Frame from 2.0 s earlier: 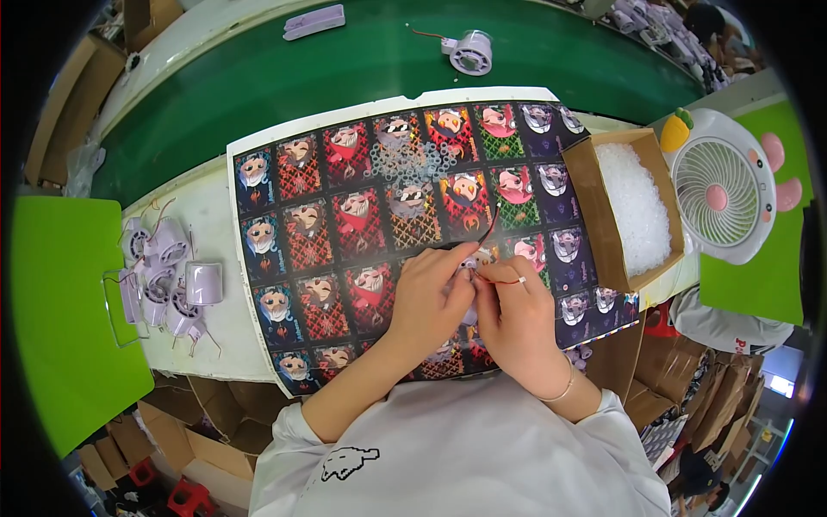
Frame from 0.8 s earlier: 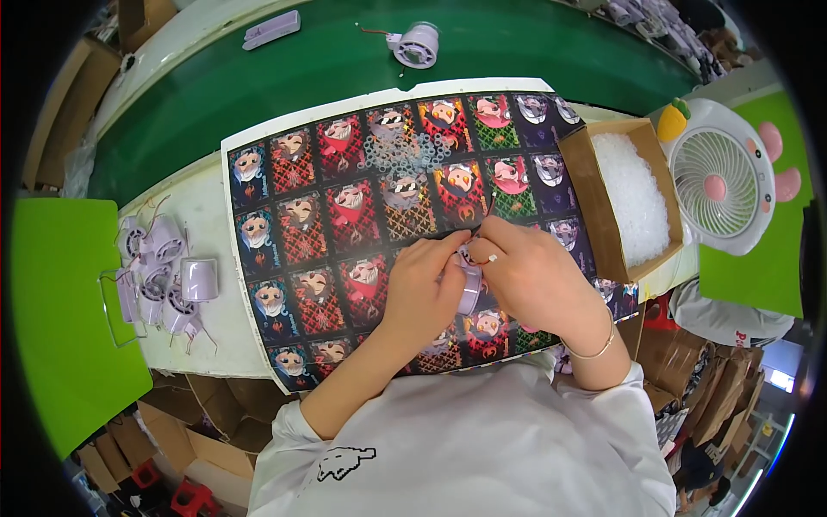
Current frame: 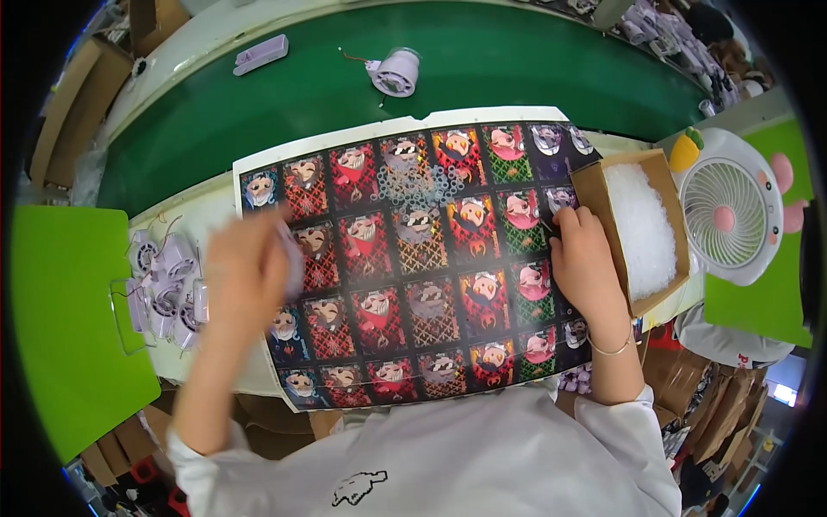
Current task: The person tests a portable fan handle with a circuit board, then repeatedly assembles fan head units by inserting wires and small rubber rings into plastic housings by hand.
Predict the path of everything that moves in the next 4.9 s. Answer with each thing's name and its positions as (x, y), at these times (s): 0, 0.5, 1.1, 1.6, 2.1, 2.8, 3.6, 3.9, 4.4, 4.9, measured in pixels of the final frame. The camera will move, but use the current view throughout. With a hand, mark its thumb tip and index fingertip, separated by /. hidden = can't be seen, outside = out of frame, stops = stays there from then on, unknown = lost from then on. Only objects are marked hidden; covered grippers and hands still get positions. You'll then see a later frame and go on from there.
lilac fan head with wires: (289, 262) (109, 198) stops
lilac fan head with wires: (395, 72) (395, 72) (451, 339) (442, 317) (435, 299) (435, 299) (435, 299) (436, 309) (456, 325) (489, 299)
lilac fan handle casing: hidden hidden (156, 366) (156, 366) (156, 366) (262, 365) hidden hidden hidden hidden
left hand: (275, 248)/(284, 218) (339, 54)/(330, 76) (468, 324)/(474, 313) (495, 341)/(499, 321) (216, 321)/(192, 304) (248, 390)/(227, 349) (356, 269)/(344, 246) (385, 290)/(376, 258) (443, 283)/(450, 273) (497, 323)/(504, 308)
right hand: (559, 239)/(560, 226) (472, 186)/(466, 175) (510, 285)/(511, 276) (519, 336)/(521, 330) (518, 254)/(520, 249) (444, 372)/(439, 324) (726, 317)/(727, 311) (731, 284)/(729, 277) (716, 352)/(719, 341) (509, 295)/(515, 287)

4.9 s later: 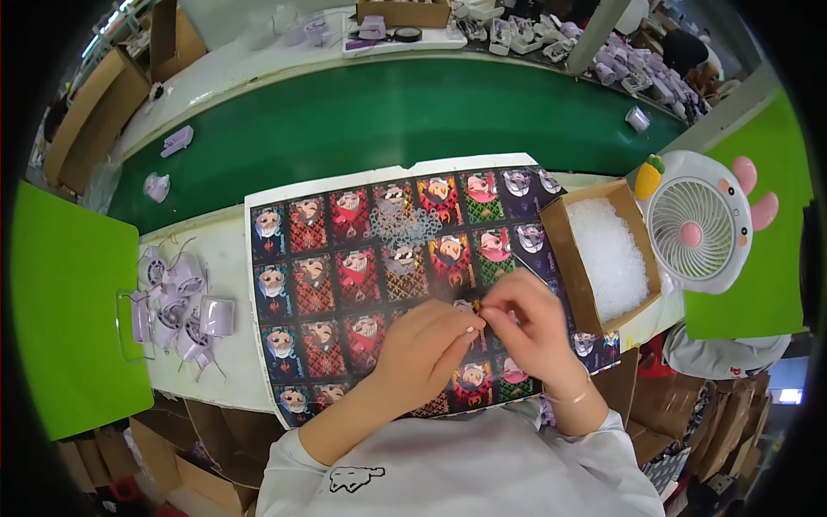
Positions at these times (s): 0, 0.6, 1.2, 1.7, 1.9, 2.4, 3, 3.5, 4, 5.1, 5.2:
lilac fan head with wires: (463, 310) (457, 321) (452, 329) (456, 327) (455, 327) (452, 332) (456, 330) (451, 335) (438, 339) (462, 304) (462, 305)
thin metal pick with blue end: (530, 269) (530, 269) (530, 269) (516, 268) (502, 283) (460, 326) (466, 313) (500, 287) hidden (510, 286) (510, 286)
left hand: (472, 336)/(478, 323) (481, 344)/(488, 323) (445, 327)/(459, 301) (440, 324)/(461, 294) (439, 325)/(462, 294) (445, 326)/(460, 294) (447, 320)/(457, 292) (438, 318)/(454, 295) (428, 373)/(438, 351) (484, 341)/(486, 327) (483, 339)/(486, 326)
right hand: (487, 317)/(490, 309) (499, 342)/(504, 327) (480, 309)/(469, 296) (508, 288)/(508, 273) (507, 288)/(514, 286) (465, 337)/(466, 327) (477, 324)/(470, 310) (510, 296)/(507, 289) (380, 254)/(371, 246) (499, 339)/(503, 332) (501, 338)/(505, 331)

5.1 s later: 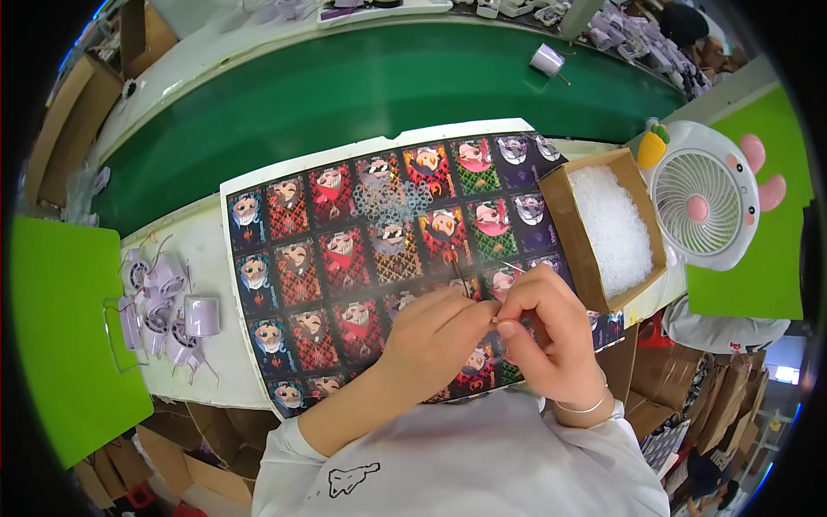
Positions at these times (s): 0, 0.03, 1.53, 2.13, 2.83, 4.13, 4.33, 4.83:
lilac fan head with wires: (459, 288) (459, 289) (466, 313) (463, 313) (462, 305) (227, 112) stops
lilac fan head with wires: (547, 59) (547, 59) (547, 59) (547, 59) (547, 59) (402, 66) (415, 296) (456, 294)
thin metal pick with blue end: (512, 266) (512, 266) (498, 269) (471, 297) hidden hidden hidden (523, 265)
left hand: (484, 325)/(486, 311) (483, 323)/(485, 310) (454, 303)/(477, 277) (455, 299)/(472, 273) (438, 314)/(452, 294) (386, 45)/(391, 42) (426, 301)/(419, 261) (448, 321)/(450, 308)
right hand: (501, 324)/(505, 318) (503, 323)/(507, 317) (509, 271)/(515, 269) (482, 311)/(483, 300) (494, 304)/(489, 294) (434, 225)/(436, 218) (451, 275)/(461, 273) (469, 309)/(475, 302)

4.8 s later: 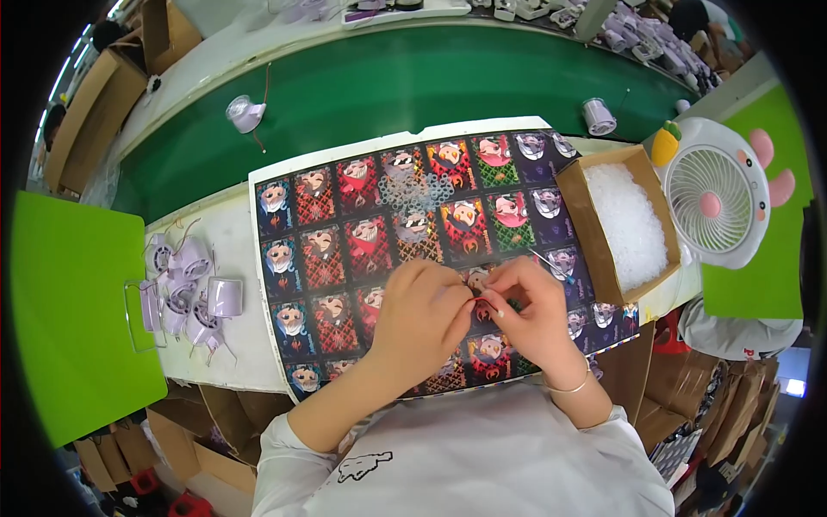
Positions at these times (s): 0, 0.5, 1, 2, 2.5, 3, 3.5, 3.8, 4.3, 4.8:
lilac fan head with wires: (476, 279) hidden hidden (472, 304) (477, 303) (484, 306) (454, 311) (455, 307) hidden hidden
thin metal pick with blue end: (544, 260) (544, 260) (544, 260) (510, 278) (483, 276) (518, 252) (549, 230) stops
left hand: (467, 306)/(469, 293) (498, 301)/(509, 274) (472, 290)/(479, 273) (459, 297)/(480, 268) (467, 295)/(481, 266) (465, 287)/(481, 264) (431, 292)/(442, 272) (431, 321)/(434, 310) (475, 320)/(485, 299) (493, 321)/(498, 301)
right hand: (488, 297)/(494, 290) (504, 307)/(514, 286) (518, 269)/(527, 271) (515, 293)/(519, 288) (489, 305)/(486, 287) (503, 290)/(493, 276) (486, 322)/(473, 288) (436, 230)/(438, 224) (510, 259)/(515, 250) (519, 314)/(517, 283)

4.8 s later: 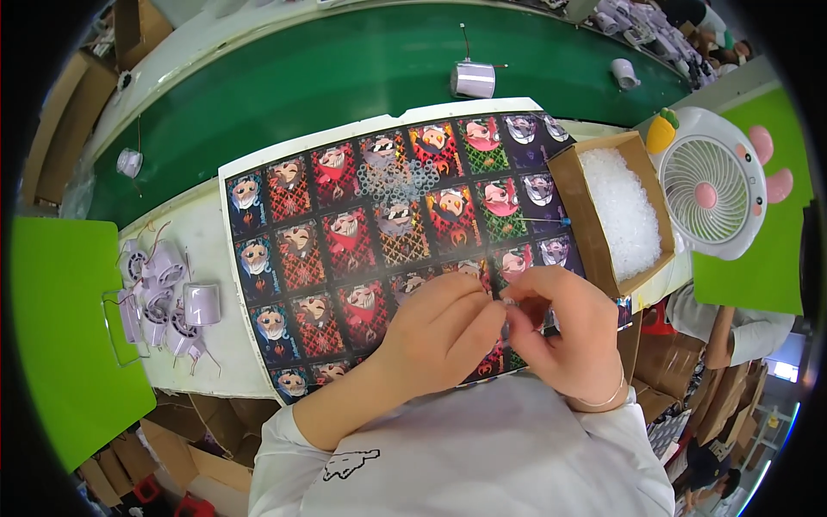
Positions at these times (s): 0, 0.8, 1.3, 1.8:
right hand: (516, 314)/(515, 285) (519, 320)/(523, 308) (518, 310)/(526, 292) (513, 315)/(515, 301)

